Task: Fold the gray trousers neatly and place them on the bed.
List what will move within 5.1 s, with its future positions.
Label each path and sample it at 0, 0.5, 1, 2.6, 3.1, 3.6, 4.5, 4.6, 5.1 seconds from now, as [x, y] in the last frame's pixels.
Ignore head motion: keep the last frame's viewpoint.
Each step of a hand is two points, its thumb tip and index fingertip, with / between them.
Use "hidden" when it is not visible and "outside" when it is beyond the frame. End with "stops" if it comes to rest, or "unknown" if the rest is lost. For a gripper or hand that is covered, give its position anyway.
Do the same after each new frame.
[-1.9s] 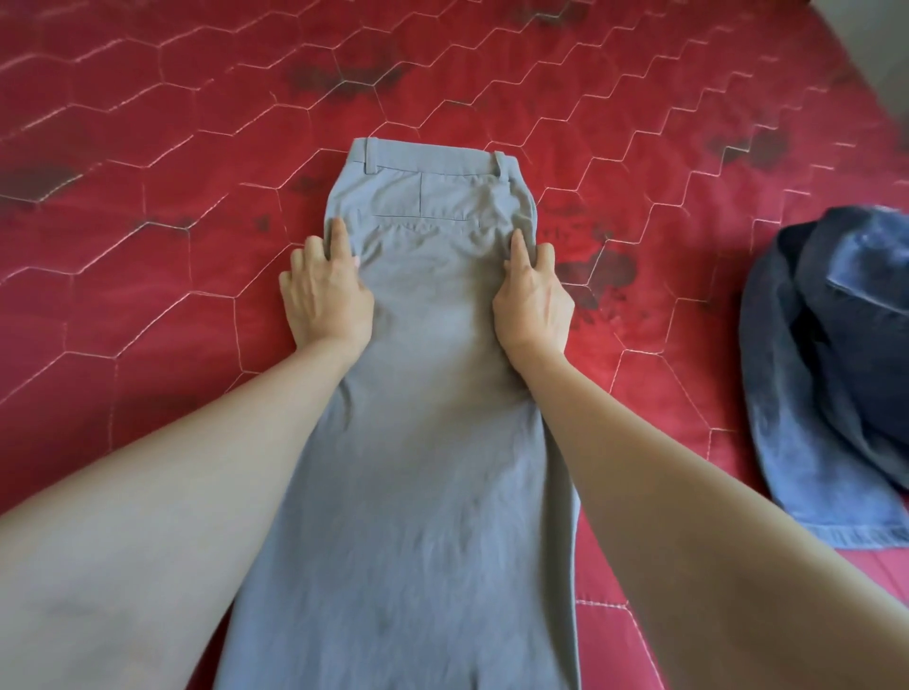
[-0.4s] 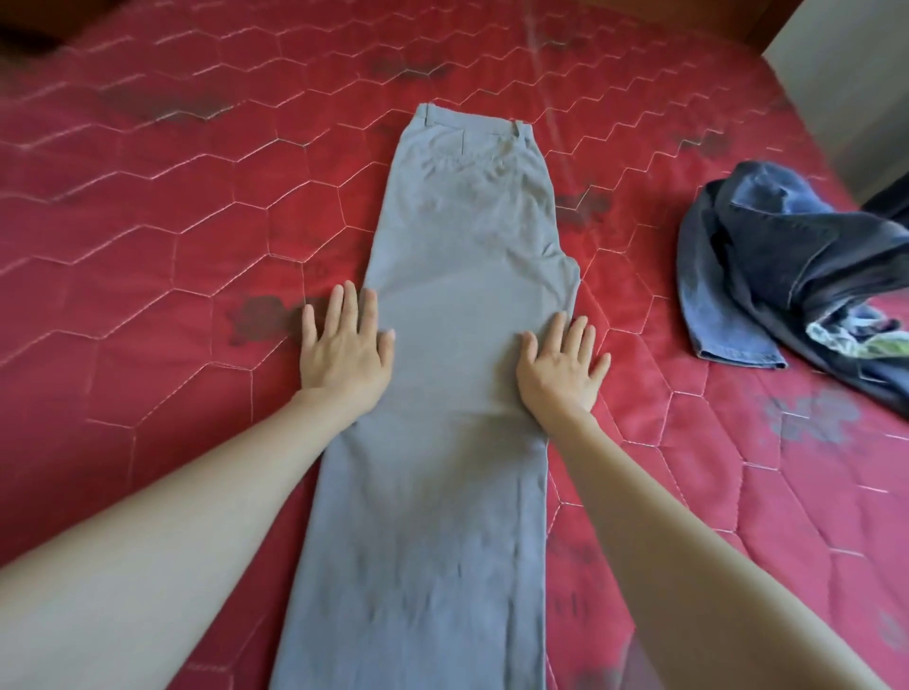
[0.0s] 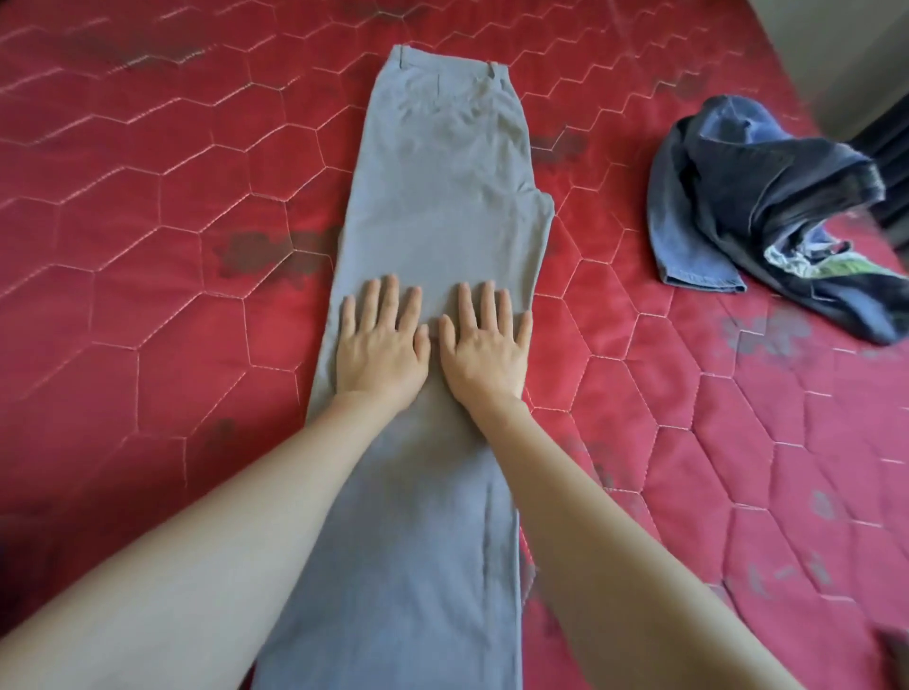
gray trousers: [430, 341] [430, 341] [430, 341] [424, 359] [430, 469] outside [446, 468] [445, 464] [436, 464]
left hand: [418, 326]/[407, 287] [392, 419]/[394, 369] outside/[338, 618] unknown
right hand: [448, 320]/[470, 285] [448, 397]/[457, 345] [456, 646]/[485, 572] outside unknown

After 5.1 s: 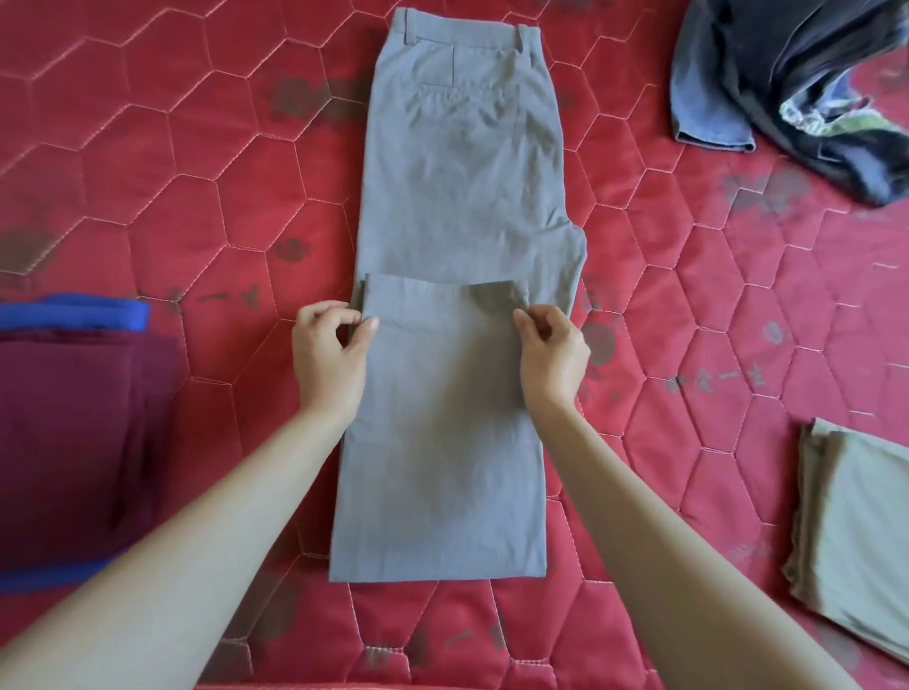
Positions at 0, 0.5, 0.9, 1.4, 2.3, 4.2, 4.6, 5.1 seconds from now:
gray trousers: [457, 299] [454, 286] [454, 286] [454, 286] [454, 286] [479, 436] [455, 369] [453, 375]
left hand: [369, 322]/[361, 324] [420, 356]/[428, 307] [416, 338]/[389, 290] [421, 454]/[417, 401] [404, 560]/[402, 494] [274, 650]/[269, 494] [370, 211]/[356, 189] [385, 246]/[362, 244]
right hand: [523, 313]/[520, 318] [475, 326]/[480, 291] [482, 322]/[501, 278] [438, 438]/[446, 396] [476, 570]/[497, 506] [843, 544]/outside [528, 222]/[539, 199] [517, 236]/[529, 238]

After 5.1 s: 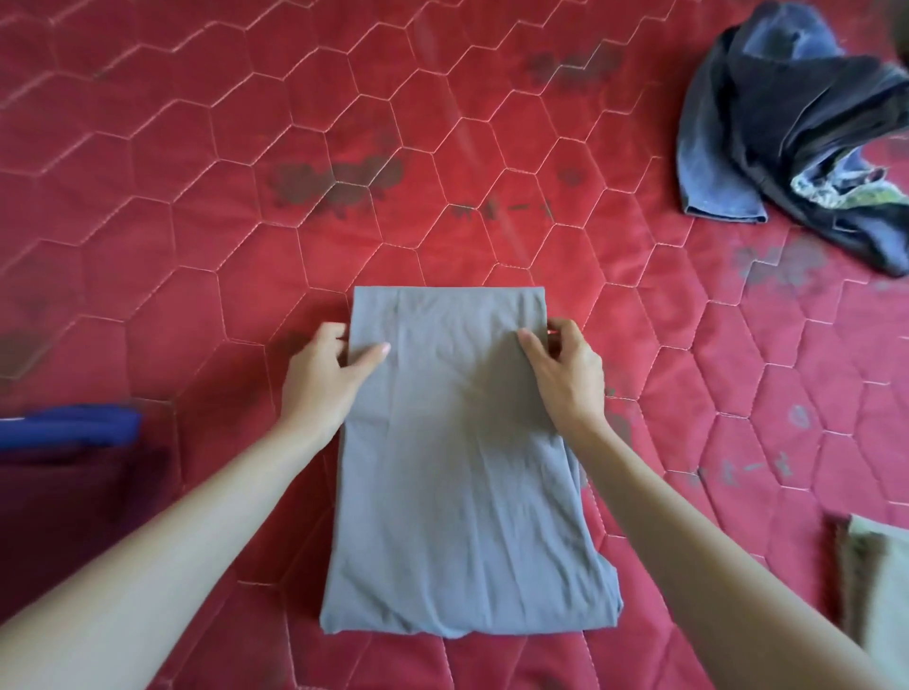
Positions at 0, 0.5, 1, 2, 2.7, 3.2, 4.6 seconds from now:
left hand: [387, 344]/[363, 339] [382, 369]/[376, 373] [385, 466]/[378, 463] [399, 543]/[395, 482] [389, 560]/[370, 495] [390, 606]/[383, 536] [419, 319]/[400, 303]
right hand: [524, 329]/[536, 327] [543, 367]/[546, 381] [525, 465]/[563, 477] [544, 526]/[544, 476] [554, 543]/[573, 489] [560, 580]/[571, 524] [498, 312]/[517, 308]

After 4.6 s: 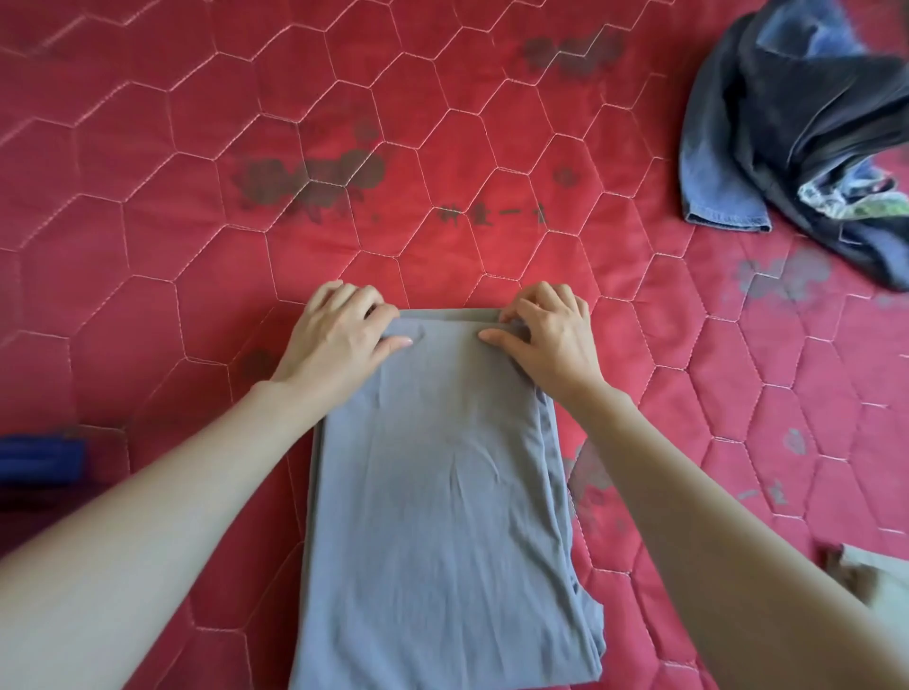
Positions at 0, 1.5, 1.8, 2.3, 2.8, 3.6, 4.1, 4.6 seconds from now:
gray trousers: [443, 491] [442, 487] [442, 487] [435, 494] [450, 490] [473, 567] [466, 555] [466, 555]
left hand: [399, 336]/[378, 318] [381, 339]/[353, 289] [386, 483]/[382, 425] [416, 397]/[409, 339] [467, 351]/[440, 292] [330, 517]/[287, 502] [450, 585]/[473, 514] [362, 614]/[338, 545]
right hand: [484, 329]/[505, 323] [501, 326]/[522, 282] [465, 475]/[474, 424] [532, 557]/[571, 507] [515, 615]/[599, 648] [621, 540]/[670, 493] [449, 581]/[459, 518] [558, 611]/[581, 546]

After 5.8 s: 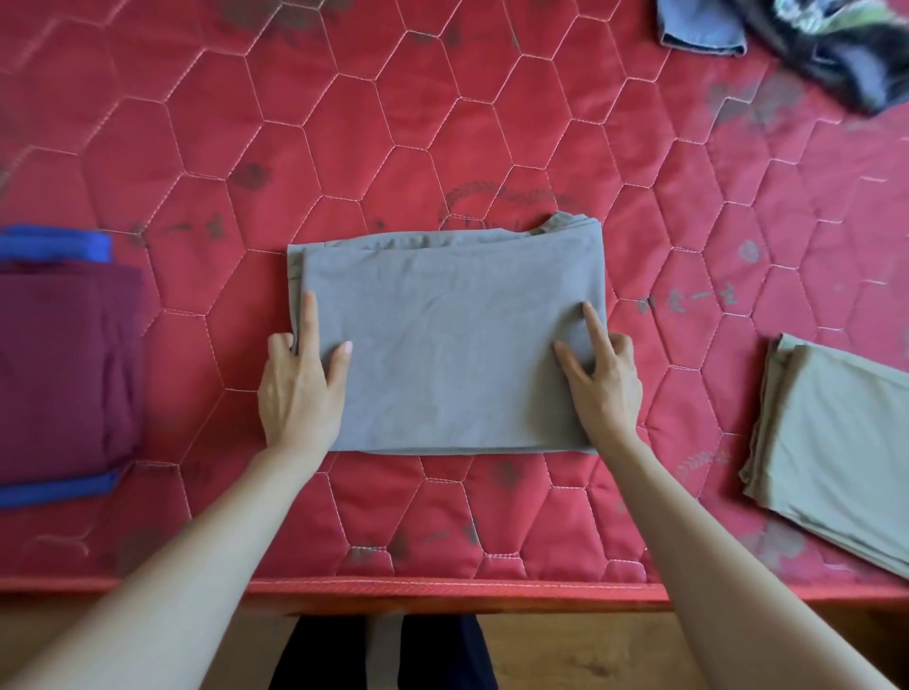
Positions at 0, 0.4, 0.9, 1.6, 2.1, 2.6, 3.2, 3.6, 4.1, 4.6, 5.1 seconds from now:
gray trousers: [449, 341] [450, 363] [570, 386] outside outside outside outside outside [894, 461] outside outside
left hand: [343, 347]/[304, 293] [341, 361]/[316, 307] [435, 346]/[428, 261] outside [880, 423]/[886, 367] [862, 441]/[870, 386] [827, 446]/[828, 395] [826, 450]/[824, 403] [806, 446]/[809, 396] [841, 481]/[838, 431] [880, 441]/outside
right hand: [560, 344]/[587, 301] [561, 371]/[594, 330] [700, 422]/[754, 375] outside outside outside outside outside outside [905, 490]/outside [898, 433]/outside

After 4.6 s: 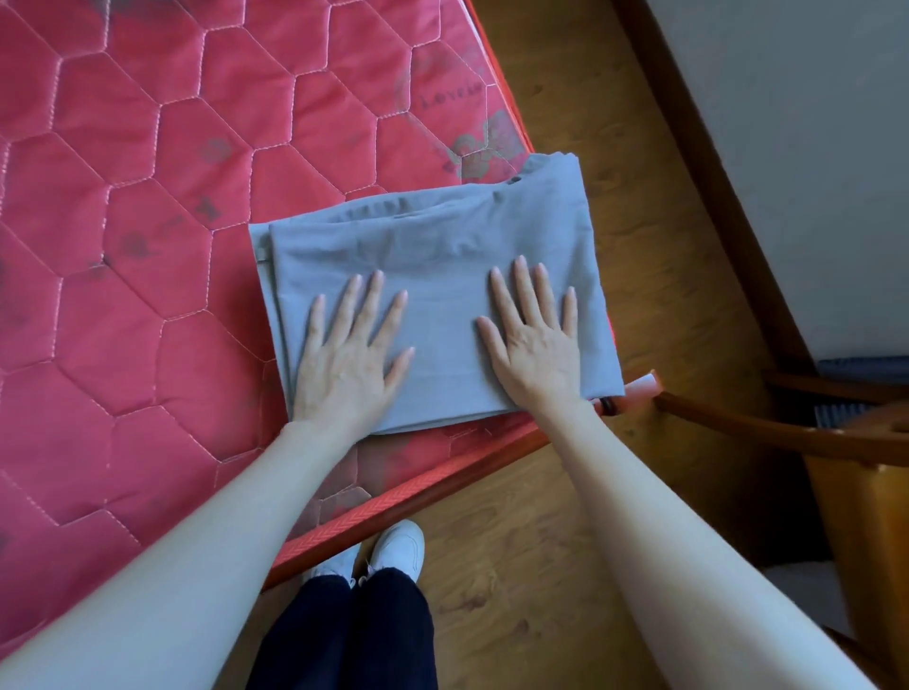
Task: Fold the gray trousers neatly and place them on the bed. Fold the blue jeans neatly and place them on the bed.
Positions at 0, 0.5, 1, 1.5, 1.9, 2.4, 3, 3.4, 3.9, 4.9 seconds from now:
gray trousers: [433, 302] [433, 302] [436, 305] [436, 309] [424, 315] [453, 322] stops
left hand: [401, 348]/[391, 295] [431, 285]/[432, 229] [359, 289]/[295, 240] [351, 318]/[285, 269] [339, 346]/[263, 307] [213, 277]/[202, 244] [110, 135]/[66, 72] [77, 17]/outside outside outside
right hand: [484, 322]/[498, 274] [453, 265]/[450, 220] [538, 265]/[571, 218] [539, 286]/[572, 242] [521, 276]/[543, 227] [383, 221]/[383, 162] [216, 105]/[221, 45] outside outside [142, 187]/[130, 161]

